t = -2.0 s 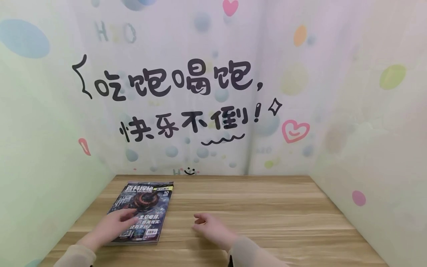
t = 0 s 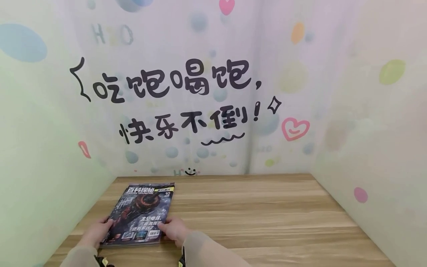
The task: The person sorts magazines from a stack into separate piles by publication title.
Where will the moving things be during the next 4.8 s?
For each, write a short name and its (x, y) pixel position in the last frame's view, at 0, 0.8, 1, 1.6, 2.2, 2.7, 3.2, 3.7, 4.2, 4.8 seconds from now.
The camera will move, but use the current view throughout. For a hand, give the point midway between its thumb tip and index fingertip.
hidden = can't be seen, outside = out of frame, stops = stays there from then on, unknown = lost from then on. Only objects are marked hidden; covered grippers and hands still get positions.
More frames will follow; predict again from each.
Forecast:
dark blue science magazine: (142, 212) (151, 212) (157, 212) (173, 211) (193, 211) (207, 213) (217, 215) (220, 217) stops
right hand: (157, 224) (169, 220) (177, 216) (197, 213) (217, 216) (232, 221) (245, 224) (248, 227) stops

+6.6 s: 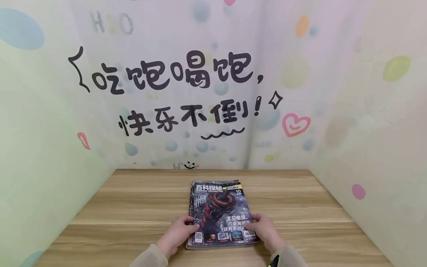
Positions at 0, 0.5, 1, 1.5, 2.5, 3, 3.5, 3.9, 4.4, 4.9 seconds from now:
dark blue science magazine: (221, 211) (222, 211) (222, 212) (220, 212) (219, 211) (217, 208) (200, 203) (183, 199) (167, 198) (155, 199)
left hand: (196, 223) (197, 225) (197, 224) (195, 222) (193, 222) (190, 221) (171, 215) (155, 211) (139, 210) (129, 212)
right hand: (245, 221) (247, 222) (246, 221) (245, 219) (246, 221) (243, 218) (226, 210) (209, 205) (193, 201) (181, 203)

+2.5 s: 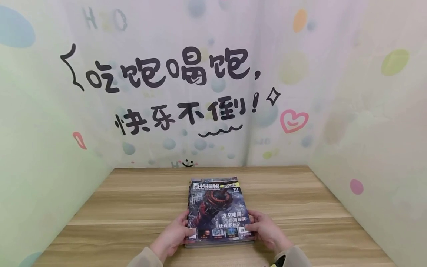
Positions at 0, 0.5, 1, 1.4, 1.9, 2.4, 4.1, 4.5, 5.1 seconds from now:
dark blue science magazine: (218, 209) (215, 206) (198, 201) (181, 198) (165, 197) (153, 199) (149, 201) stops
left hand: (191, 221) (188, 219) (169, 215) (153, 211) (136, 210) (126, 212) (120, 214) (121, 214) (131, 202)
right hand: (245, 219) (242, 215) (224, 208) (208, 203) (191, 199) (179, 202) (170, 215) (170, 215) (171, 211)

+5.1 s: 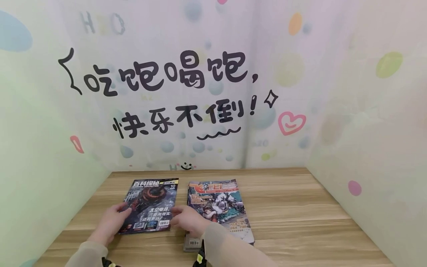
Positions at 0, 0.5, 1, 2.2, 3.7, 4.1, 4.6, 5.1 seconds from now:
left hand: (129, 205) (166, 205) (187, 212) (189, 220) (191, 219) stops
right hand: (170, 215) (195, 208) (221, 206) (243, 216) (241, 218) (243, 217) (246, 214) (248, 216)

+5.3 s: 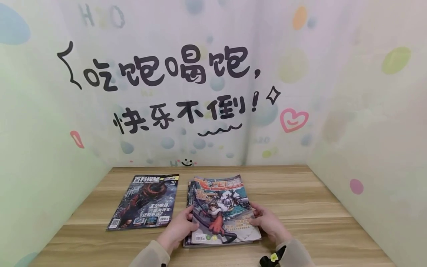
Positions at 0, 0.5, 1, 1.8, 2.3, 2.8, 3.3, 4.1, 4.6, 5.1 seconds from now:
colorful comic magazine: (223, 208) (230, 205) (242, 201) (263, 199) (270, 199) (274, 200) stops
left hand: (196, 215) (203, 212) (215, 207) (236, 204) (246, 205) (253, 207) (256, 209) (259, 209) (260, 208) (246, 202)
right hand: (249, 213) (256, 210) (269, 205) (288, 202) (296, 203) (300, 203) (300, 202) (304, 204) (302, 201) (285, 193)

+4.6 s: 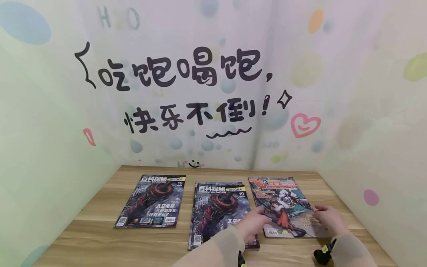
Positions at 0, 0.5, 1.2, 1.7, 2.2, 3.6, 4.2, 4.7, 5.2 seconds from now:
left hand: (268, 214) (253, 207) (227, 201) (207, 202) (200, 208) (196, 216) stops
right hand: (312, 209) (294, 200) (263, 203) (255, 209) (251, 212) (249, 217) (249, 216) stops

